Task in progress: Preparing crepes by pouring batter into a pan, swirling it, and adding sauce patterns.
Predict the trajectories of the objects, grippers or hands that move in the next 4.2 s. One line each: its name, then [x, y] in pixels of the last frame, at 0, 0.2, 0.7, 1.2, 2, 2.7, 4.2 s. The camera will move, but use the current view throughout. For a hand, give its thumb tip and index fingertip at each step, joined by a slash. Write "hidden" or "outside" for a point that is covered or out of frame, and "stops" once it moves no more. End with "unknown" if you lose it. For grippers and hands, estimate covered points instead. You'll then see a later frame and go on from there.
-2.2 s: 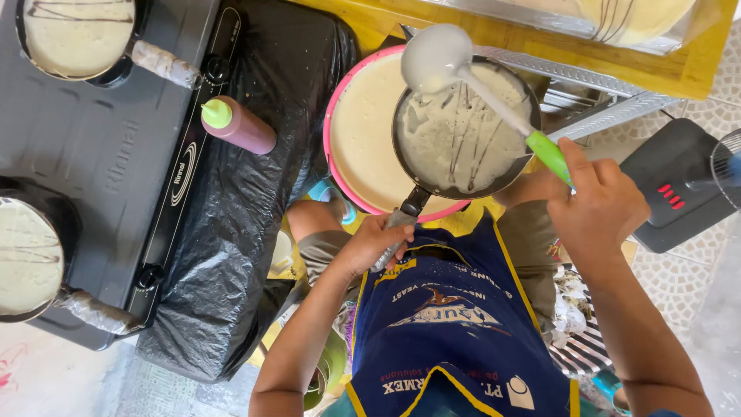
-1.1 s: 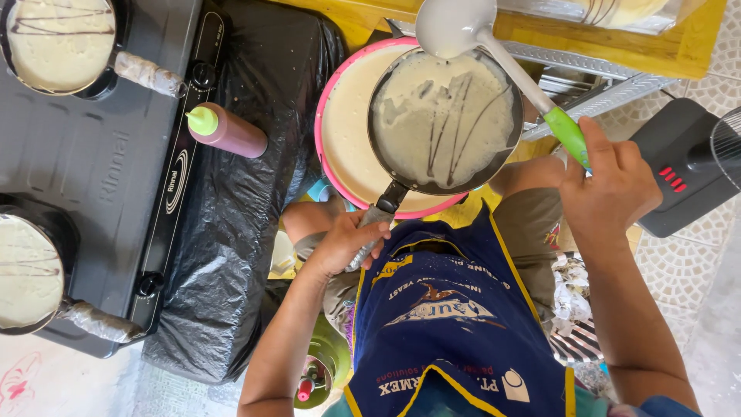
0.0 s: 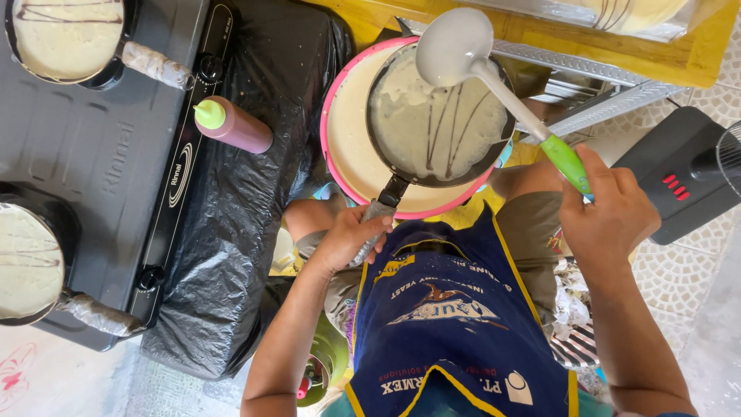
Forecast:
black frying pan with wrapped handle: [440, 114] [439, 112] [448, 109] [452, 112] [442, 118] [370, 84] outside
black frying pan with wrapped handle: [19, 261] [19, 261] [19, 261] [19, 261] [19, 261] [19, 261] outside
ladle with green handle: [511, 102] [510, 104] [458, 130] [477, 110] [509, 84] [486, 165] hidden
left hand: [391, 219]/[387, 230] [391, 217]/[387, 230] [397, 218]/[394, 232] [399, 221]/[397, 234] [393, 221]/[392, 235] [357, 218]/[351, 221] outside
right hand: [579, 177]/[583, 148] [581, 186]/[581, 146] [542, 192]/[531, 162] [554, 188]/[549, 144] [569, 169]/[573, 127] [526, 202]/[519, 176] [44, 333]/[64, 331]

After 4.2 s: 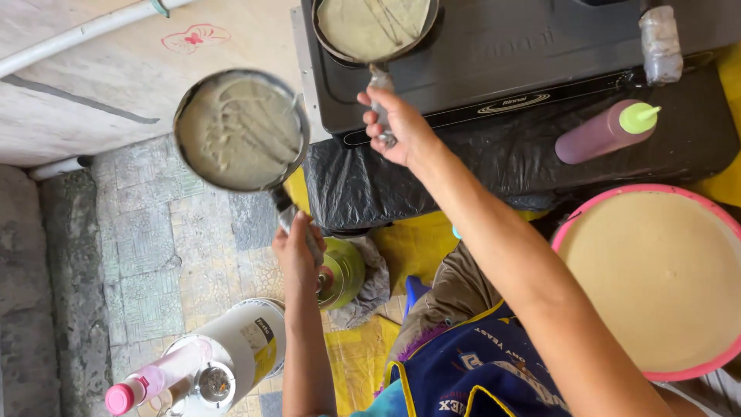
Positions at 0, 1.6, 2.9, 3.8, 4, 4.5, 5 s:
black frying pan with wrapped handle: [241, 130] [358, 21] stops
black frying pan with wrapped handle: [374, 14] outside [659, 283] [537, 141] [492, 147] [638, 262] [707, 291]
ladle with green handle: hidden [643, 387] [643, 387] [643, 387] [644, 386] [647, 383] outside
sauce squeeze bottle with green cap: [604, 132] [604, 132] [739, 346] [664, 189] [576, 135] stops
right hand: [368, 86]/[361, 96] outside [692, 345]/[740, 308] [639, 198]/[701, 166] [555, 146]/[612, 122] [655, 394]/[654, 404] outside

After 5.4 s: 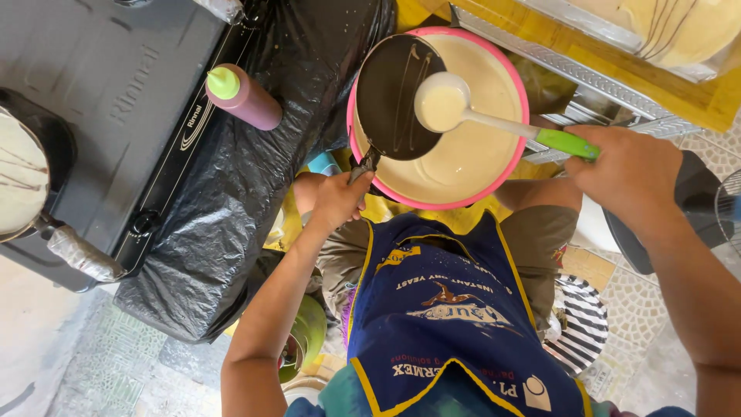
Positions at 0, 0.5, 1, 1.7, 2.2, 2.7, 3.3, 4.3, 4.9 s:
black frying pan with wrapped handle: [402, 97] [381, 92] [415, 78] [463, 110] [439, 106] [446, 126] [450, 104] outside outside
ladle with green handle: [502, 124] [478, 90] [472, 134] [535, 112] [522, 154] [497, 182] [487, 197] [497, 199] [497, 199]
left hand: [370, 173]/[363, 200] [360, 171]/[370, 194] [407, 170]/[416, 191] [420, 197]/[415, 216] [386, 180]/[359, 188] [387, 180]/[362, 182] [387, 181]/[367, 181] outside [240, 4]/outside
right hand: [576, 158]/[568, 130] [544, 137]/[542, 105] [545, 180]/[531, 149] [586, 176]/[595, 146] [568, 194]/[562, 175] [529, 205]/[523, 189] [473, 206]/[477, 187] outside [729, 84]/[739, 66]

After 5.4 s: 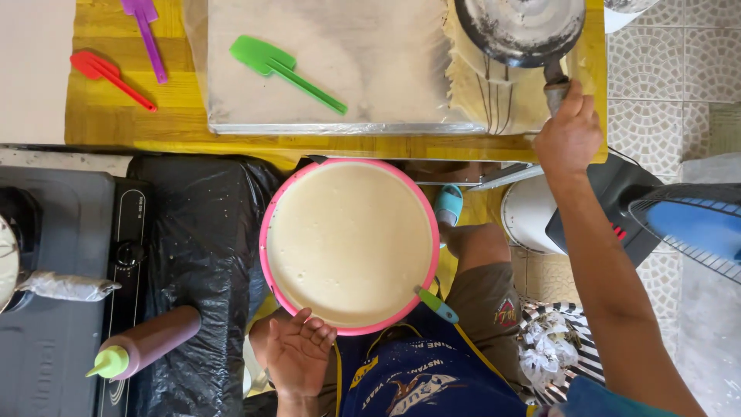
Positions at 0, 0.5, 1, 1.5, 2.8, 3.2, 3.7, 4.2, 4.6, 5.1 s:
black frying pan with wrapped handle: [521, 16] [95, 302] outside [327, 321] outside [242, 340] [293, 310] [271, 300] [245, 312] [247, 290]
ladle with green handle: [430, 300] [430, 300] [430, 300] [430, 300] hidden [423, 301] [414, 265] [380, 295] [318, 299] [298, 352]
sauce squeeze bottle with green cap: [148, 343] [139, 346] [130, 350] [412, 352] [142, 322] [154, 338] stops
left hand: [272, 322]/[309, 311] [322, 365]/[295, 336] outside [339, 409]/[339, 416] outside outside [306, 389]/[298, 412] [285, 362]/[289, 381] [272, 360]/[286, 373] [314, 362]/[326, 358]
right hand: [560, 117]/[577, 78] [292, 334]/[276, 360] [132, 385]/[120, 332] [367, 392]/[373, 320] [143, 354]/[132, 322] [419, 303]/[426, 282] [473, 266]/[466, 264] [463, 303]/[447, 274] [421, 307]/[392, 290] [419, 359]/[381, 344]

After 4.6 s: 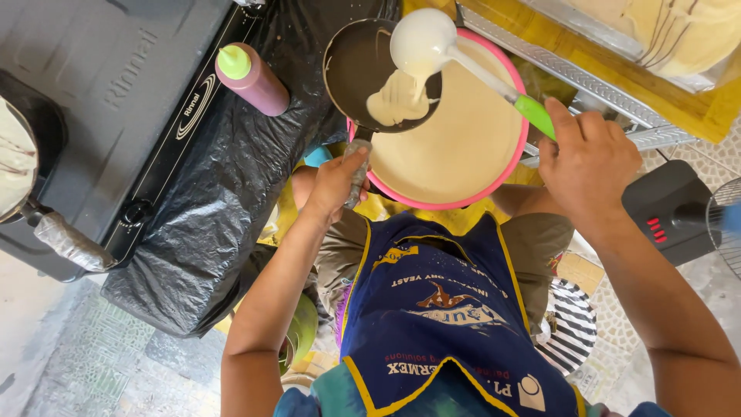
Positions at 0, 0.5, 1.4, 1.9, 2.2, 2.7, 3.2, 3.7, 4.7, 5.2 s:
black frying pan with wrapped handle: [12, 156] [12, 156] [12, 156] [12, 156] [12, 156] [12, 156] [12, 156] [12, 156] outside outside
black frying pan with wrapped handle: [382, 76] [382, 68] [473, 113] [489, 118] [477, 108] [444, 107] [458, 114] [410, 114] outside [4, 158]
ladle with green handle: [483, 75] [463, 101] [540, 101] [528, 110] [525, 128] [518, 161] [502, 191] [507, 195] stops
left hand: [365, 150]/[368, 172] [391, 179]/[398, 186] [419, 200]/[406, 209] [427, 213]/[424, 218] [420, 206]/[419, 212] [375, 180]/[356, 176] [380, 176]/[373, 168] [386, 197]/[386, 210] [66, 217]/[96, 213] unknown
right hand: [559, 137]/[551, 101] [559, 162]/[537, 129] [587, 173]/[598, 141] [604, 183]/[603, 147] [600, 194]/[605, 165] [564, 196]/[563, 175] [517, 202]/[518, 198] [385, 213]/[383, 205] [434, 141]/[380, 113] [718, 116]/[721, 112]

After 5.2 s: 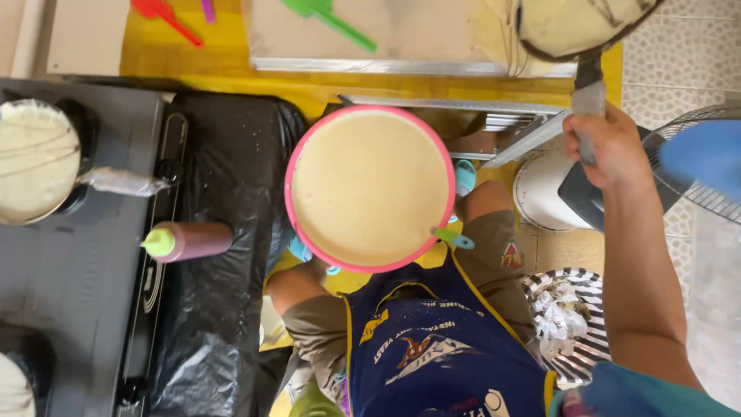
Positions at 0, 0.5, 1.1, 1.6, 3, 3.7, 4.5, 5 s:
black frying pan with wrapped handle: [585, 12] outside [106, 279] [159, 336] [188, 307] [300, 236] [322, 204] [336, 189]
ladle with green handle: [447, 236] [447, 236] [447, 236] [447, 236] [447, 236] [443, 236] [445, 188] [413, 198]
sauce squeeze bottle with green cap: [190, 241] [190, 241] [190, 239] [190, 237] [246, 222] [180, 267] stops
right hand: [570, 119]/[572, 114] [562, 70]/[586, 27] [284, 307]/[271, 336] [178, 263]/[171, 219] [234, 246]/[223, 202] [445, 241]/[457, 226] [513, 182]/[498, 162] [492, 196]/[475, 171]

